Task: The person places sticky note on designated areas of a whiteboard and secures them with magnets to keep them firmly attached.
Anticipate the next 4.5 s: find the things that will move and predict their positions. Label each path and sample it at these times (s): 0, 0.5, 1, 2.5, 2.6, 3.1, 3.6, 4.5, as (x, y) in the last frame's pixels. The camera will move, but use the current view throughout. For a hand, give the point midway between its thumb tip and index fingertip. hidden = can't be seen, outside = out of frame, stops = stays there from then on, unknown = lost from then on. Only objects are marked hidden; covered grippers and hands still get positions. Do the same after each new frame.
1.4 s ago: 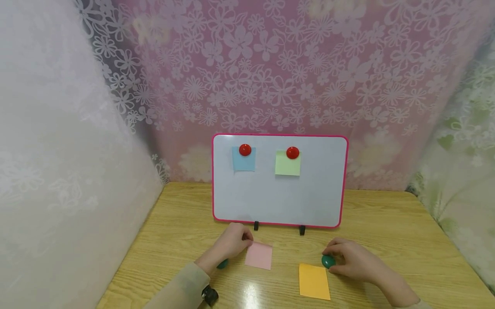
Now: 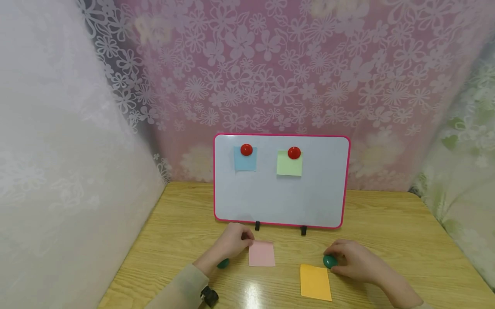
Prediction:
pink sticky note: (261, 254) (260, 251) (258, 245) (250, 228) (250, 227) (248, 220) (248, 215) (245, 208)
round green magnet: (330, 261) (328, 257) (322, 249) (291, 232) (289, 232) (280, 224) (267, 219) (255, 208)
left hand: (259, 241) (258, 237) (256, 232) (248, 216) (248, 215) (246, 209) (246, 204) (243, 196)
right hand: (330, 264) (329, 259) (325, 250) (295, 234) (293, 234) (283, 226) (272, 221) (258, 209)

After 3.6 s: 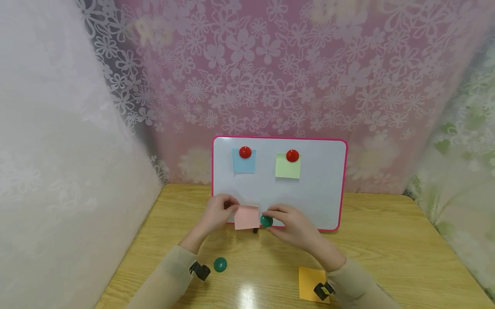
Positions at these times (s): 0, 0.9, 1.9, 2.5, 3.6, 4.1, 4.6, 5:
pink sticky note: (247, 217) (244, 210) (242, 205) stops
round green magnet: (266, 221) (254, 210) (246, 197) stops
left hand: (244, 206) (242, 198) (241, 192) (241, 191) (239, 191) (236, 193) (236, 199) (238, 206)
right hand: (271, 223) (257, 211) (248, 199) (247, 195) (247, 195) (252, 196) (262, 201) (270, 206)

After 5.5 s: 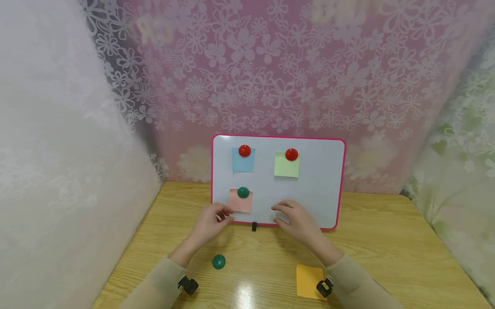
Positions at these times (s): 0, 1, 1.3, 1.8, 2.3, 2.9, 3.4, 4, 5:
left hand: (238, 216) (239, 237) (237, 246) (233, 260) (231, 266) stops
right hand: (277, 216) (294, 237) (301, 246) (318, 266) (322, 273) stops

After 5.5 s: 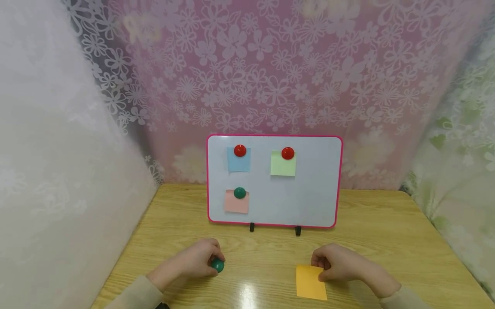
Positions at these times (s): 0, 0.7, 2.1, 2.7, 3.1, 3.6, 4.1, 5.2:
orange sticky note: (311, 282) (312, 282) (308, 273) (301, 274) (299, 268) (299, 256) (298, 253) (292, 240)
round green magnet: (218, 265) (218, 265) (219, 265) (212, 270) (212, 270) (216, 267) (219, 261) (233, 245)
left hand: (227, 267) (227, 268) (228, 267) (222, 273) (222, 272) (226, 269) (228, 263) (242, 247)
right hand: (322, 274) (323, 274) (318, 262) (315, 266) (311, 258) (312, 248) (310, 244) (307, 233)

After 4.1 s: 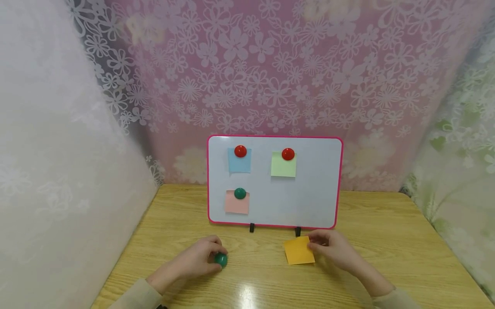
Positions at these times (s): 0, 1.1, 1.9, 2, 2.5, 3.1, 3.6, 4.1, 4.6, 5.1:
orange sticky note: (299, 251) (292, 238) (289, 225) (287, 223) (286, 216) (283, 212) stops
round green magnet: (221, 259) (236, 243) (246, 240) (247, 239) (253, 236) (264, 228) (268, 222) (276, 213) (277, 208) (278, 203)
left hand: (230, 260) (244, 245) (255, 240) (256, 239) (262, 237) (273, 228) (278, 223) (285, 213) (286, 208) (287, 203)
right hand: (311, 241) (307, 231) (303, 219) (303, 217) (301, 211) (297, 206) stops

